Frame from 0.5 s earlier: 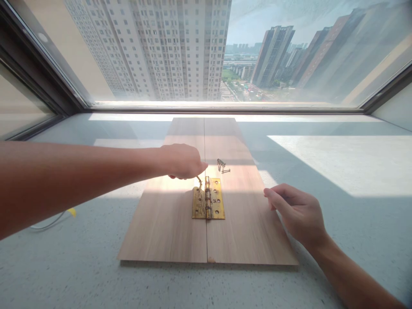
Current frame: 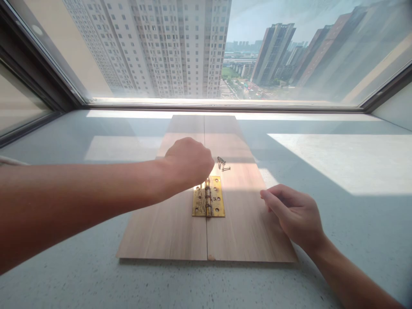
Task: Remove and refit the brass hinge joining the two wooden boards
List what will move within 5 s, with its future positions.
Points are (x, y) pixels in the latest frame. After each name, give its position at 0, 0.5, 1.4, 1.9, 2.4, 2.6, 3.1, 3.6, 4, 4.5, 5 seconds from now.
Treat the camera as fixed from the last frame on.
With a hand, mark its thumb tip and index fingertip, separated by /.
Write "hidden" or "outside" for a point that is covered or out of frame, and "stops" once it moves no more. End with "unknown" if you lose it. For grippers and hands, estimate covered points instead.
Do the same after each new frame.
black-handled screwdriver: hidden hidden hidden hidden hidden hidden hidden (174, 165) (157, 182) stops
small metal screw: (226, 169) (226, 169) (226, 169) (226, 169) (226, 169) (226, 169) (224, 171) (201, 185) (192, 186) stops
left hand: (192, 170)/(189, 177) (208, 169)/(193, 177) (201, 177)/(187, 178) (192, 174)/(183, 182) (191, 177)/(186, 187) (191, 174)/(184, 180) (198, 180)/(189, 175) (178, 168)/(165, 176) (161, 180)/(157, 191) stops
right hand: (264, 191)/(269, 207) (267, 193)/(273, 209) (263, 195)/(268, 210) (259, 196)/(264, 212) (257, 194)/(261, 208) (248, 193)/(251, 200) (227, 171)/(229, 173) (207, 186)/(206, 189) (196, 185)/(193, 188) (194, 186)/(192, 189) (191, 184)/(194, 188)

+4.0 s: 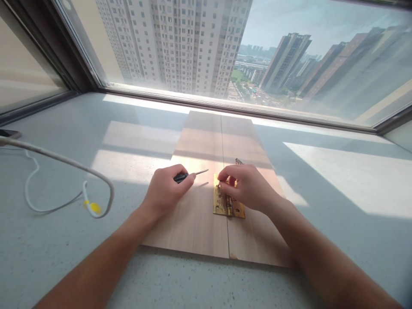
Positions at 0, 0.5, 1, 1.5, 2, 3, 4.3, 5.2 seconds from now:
black-handled screwdriver: (187, 176) (186, 177) (186, 177) (186, 177) (187, 177) (187, 178) (220, 160) (225, 161)
left hand: (193, 174)/(186, 184) (193, 175)/(182, 185) (192, 175)/(182, 185) (193, 175)/(182, 185) (192, 176)/(182, 185) (193, 176)/(183, 186) (224, 166)/(219, 166) (229, 167)/(223, 170)
right hand: (225, 184)/(221, 187) (222, 184)/(219, 187) (218, 182)/(221, 186) (221, 182)/(217, 183) (218, 181)/(219, 185) (217, 182)/(215, 184) (273, 154)/(269, 161) (271, 155)/(267, 162)

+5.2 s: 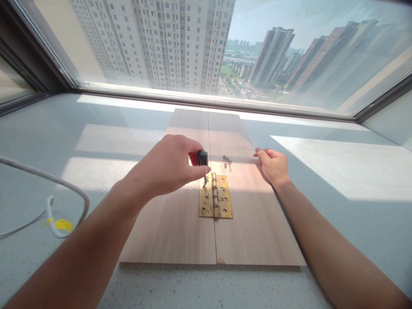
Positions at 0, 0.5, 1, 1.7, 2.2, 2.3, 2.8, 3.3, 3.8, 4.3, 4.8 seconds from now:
black-handled screwdriver: (203, 161) (204, 160) (208, 159) (207, 158) (208, 160) (208, 159) (206, 156) (212, 156) stops
left hand: (207, 168)/(201, 172) (209, 165)/(201, 170) (217, 166)/(200, 169) (218, 164)/(195, 169) (215, 166)/(207, 168) (212, 164)/(212, 158) (217, 157)/(216, 151) (223, 158)/(223, 154) (223, 159)/(221, 156) (221, 159)/(219, 154) (221, 161)/(224, 153)

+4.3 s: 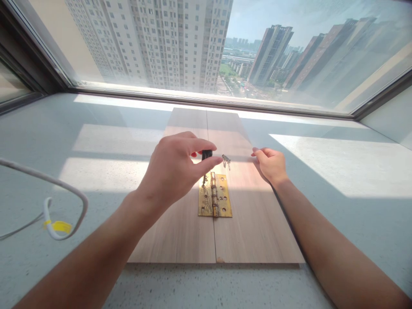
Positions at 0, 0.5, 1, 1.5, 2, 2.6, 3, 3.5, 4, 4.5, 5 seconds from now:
black-handled screwdriver: (207, 156) (210, 156) (208, 157) (214, 158) (210, 183) (212, 170) (214, 162) (209, 184) (205, 164) (202, 166) (196, 166)
small metal screw: (203, 185) (205, 185) (206, 184) (208, 186) (210, 188) (210, 187) (210, 187) (209, 190) (200, 189) (191, 188) (186, 185)
left hand: (219, 158)/(217, 153) (219, 160)/(223, 152) (218, 159)/(223, 147) (229, 160)/(227, 151) (219, 148)/(207, 172) (218, 150)/(224, 159) (226, 151)/(224, 162) (226, 156)/(216, 165) (223, 174)/(219, 173) (159, 145)/(167, 150) (156, 148)/(162, 153)
right hand: (255, 149)/(252, 156) (255, 149)/(252, 157) (254, 149)/(252, 157) (255, 149)/(252, 156) (254, 149)/(252, 157) (254, 149)/(252, 157) (255, 150)/(252, 157) (256, 148)/(254, 154) (212, 169)/(206, 166) (204, 169)/(221, 167) (190, 165)/(200, 162)

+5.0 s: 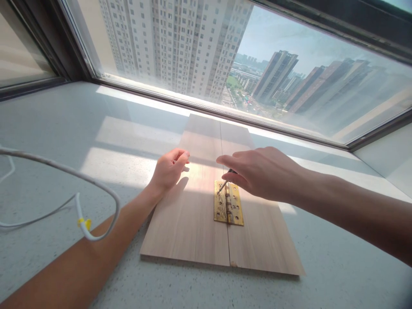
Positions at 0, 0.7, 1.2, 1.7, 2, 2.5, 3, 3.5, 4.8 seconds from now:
black-handled screwdriver: (229, 176) (230, 179) (226, 184) (227, 180) (231, 178) (224, 180) (225, 183) (223, 178) (224, 184)
left hand: (189, 154)/(190, 159) (187, 157)/(190, 164) (186, 158)/(188, 163) (185, 161)/(188, 165) stops
right hand: (225, 175)/(231, 173) (219, 178)/(247, 184) (231, 187)/(230, 185) (222, 186)/(242, 184) (225, 173)/(243, 181) (221, 182)/(234, 182) (231, 184)/(238, 186) (217, 178)/(231, 178) (230, 183)/(234, 187)

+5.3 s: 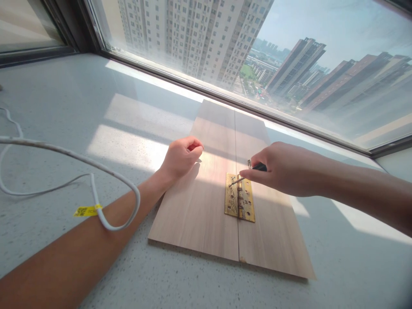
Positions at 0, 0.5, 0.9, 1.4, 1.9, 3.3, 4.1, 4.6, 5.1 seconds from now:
black-handled screwdriver: (252, 172) (243, 179) (247, 172) (249, 175) (247, 170) (247, 174) (245, 173) (245, 176) (249, 170)
left hand: (201, 149)/(203, 153) (203, 148)/(204, 151) (201, 149)/(203, 154) (201, 149)/(203, 153) (200, 148)/(202, 147) (201, 148)/(203, 149) (201, 148)/(203, 150) (200, 152)/(185, 159) (199, 155)/(185, 160)
right hand: (242, 172)/(268, 181) (254, 176)/(263, 181) (241, 173)/(262, 180) (252, 179)/(264, 178) (244, 176)/(252, 172) (243, 178)/(257, 178) (240, 177)/(260, 179) (252, 181)/(257, 179) (240, 176)/(258, 178)

